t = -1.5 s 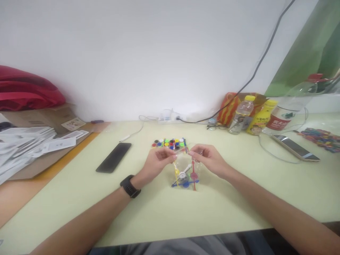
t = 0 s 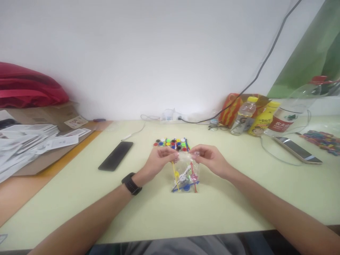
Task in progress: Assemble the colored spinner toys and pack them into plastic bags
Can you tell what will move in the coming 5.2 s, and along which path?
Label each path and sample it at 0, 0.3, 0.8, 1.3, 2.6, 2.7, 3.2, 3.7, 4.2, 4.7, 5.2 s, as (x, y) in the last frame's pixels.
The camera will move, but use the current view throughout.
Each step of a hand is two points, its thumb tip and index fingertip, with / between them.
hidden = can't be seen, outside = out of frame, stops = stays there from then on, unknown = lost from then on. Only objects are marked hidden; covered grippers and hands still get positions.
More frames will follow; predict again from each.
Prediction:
clear plastic bag of spinner toys: (185, 174) (186, 174) (187, 181) (187, 187) (186, 179) (185, 180) (185, 178) (185, 174) (183, 168) (183, 170) (184, 165)
left hand: (179, 155)/(179, 156) (180, 155)/(179, 156) (182, 157)/(182, 156) (185, 162)/(185, 163) (182, 161)/(180, 162) (181, 161)/(181, 159) (181, 160)/(181, 158) (179, 157)/(180, 155) (177, 153)/(179, 151) (179, 155)/(177, 153) (175, 152)/(176, 151)
right hand: (192, 157)/(189, 155) (192, 156)/(190, 152) (188, 159)/(188, 164) (186, 162)/(185, 167) (192, 160)/(193, 163) (191, 161)/(192, 164) (191, 160)/(189, 160) (193, 157)/(190, 155) (196, 152)/(192, 152) (193, 154)/(191, 153) (197, 151)/(192, 151)

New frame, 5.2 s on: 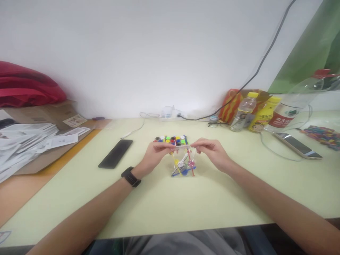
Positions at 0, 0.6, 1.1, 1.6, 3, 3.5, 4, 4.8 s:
clear plastic bag of spinner toys: (183, 162) (186, 169) (185, 171) (185, 168) (183, 172) (181, 174) (187, 171) (224, 145)
left hand: (174, 149)/(175, 148) (181, 155)/(179, 155) (181, 155)/(180, 156) (178, 154)/(177, 155) (182, 158)/(183, 159) (185, 159)/(185, 164) (180, 157)/(179, 160) (183, 162)/(179, 168)
right hand: (196, 147)/(191, 148) (189, 151)/(187, 151) (189, 153)/(190, 158) (192, 153)/(191, 153) (186, 158)/(187, 160) (186, 161)/(186, 163) (192, 158)/(194, 162) (228, 134)/(230, 137)

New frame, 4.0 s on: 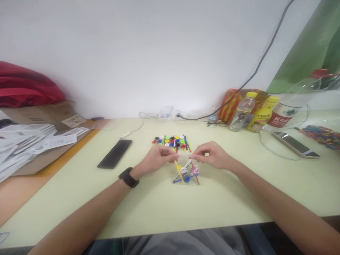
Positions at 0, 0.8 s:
clear plastic bag of spinner toys: (186, 171) (222, 144)
left hand: (179, 157)/(178, 160) (182, 162)/(179, 168)
right hand: (191, 158)/(193, 162) (227, 134)/(229, 137)

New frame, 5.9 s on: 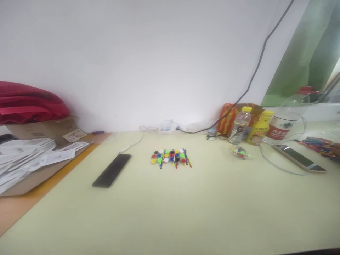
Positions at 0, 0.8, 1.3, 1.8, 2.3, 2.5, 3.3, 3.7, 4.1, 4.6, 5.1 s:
red spinner disc: (183, 161) (183, 161) (183, 162) (183, 168) (185, 176) (186, 176) (182, 171) stops
red launcher stick: (189, 161) (189, 161) (191, 161) (192, 162) (195, 167) (193, 165) (190, 166) (193, 158) (188, 170) stops

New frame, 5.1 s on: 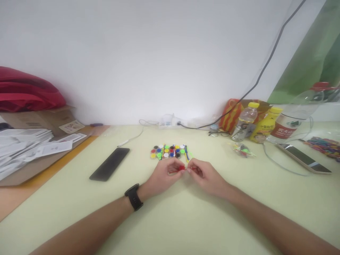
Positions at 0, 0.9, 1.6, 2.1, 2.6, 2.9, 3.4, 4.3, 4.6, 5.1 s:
red spinner disc: (182, 168) (181, 169) (185, 171) (183, 169) (184, 170) (184, 170) (183, 171) (182, 172) (184, 170) (202, 150)
red launcher stick: (188, 169) (184, 170) (187, 173) (187, 172) (187, 172) (187, 173) (185, 172) (183, 173) (184, 170) (203, 149)
left hand: (187, 171)/(186, 170) (184, 168)/(181, 166) (186, 169)/(183, 169) (185, 167)/(182, 168) (185, 167)/(183, 169) (184, 167)/(182, 169) (185, 168)/(183, 170) (185, 168)/(183, 170) (185, 167)/(183, 169) (181, 168)/(184, 155)
right hand: (190, 172)/(191, 174) (192, 166)/(192, 147) (185, 173)/(191, 177) (193, 167)/(191, 166) (187, 170)/(189, 176) (193, 167)/(190, 157) (187, 169)/(190, 175) (187, 172)/(190, 178) (188, 173)/(188, 172) (203, 153)/(202, 154)

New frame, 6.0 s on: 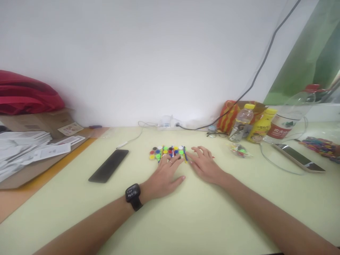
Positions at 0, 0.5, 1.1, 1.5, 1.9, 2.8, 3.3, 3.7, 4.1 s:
black launcher stick: hidden hidden hidden hidden hidden (190, 154) (192, 160) (197, 154) (199, 155)
left hand: (183, 178)/(186, 161) (184, 181)/(190, 170) (186, 182)/(191, 167) (190, 185)/(191, 166) (190, 185)/(191, 166) (190, 186)/(191, 166) (189, 183)/(190, 165) (188, 183)/(189, 166) (188, 184)/(190, 168)
right hand: (193, 162)/(186, 155) (192, 162)/(186, 154) (189, 164)/(186, 154) (187, 167)/(186, 156) (188, 167)/(185, 155) (194, 163)/(188, 158) (196, 159)/(193, 161) (202, 154)/(199, 156) (203, 153)/(202, 157)

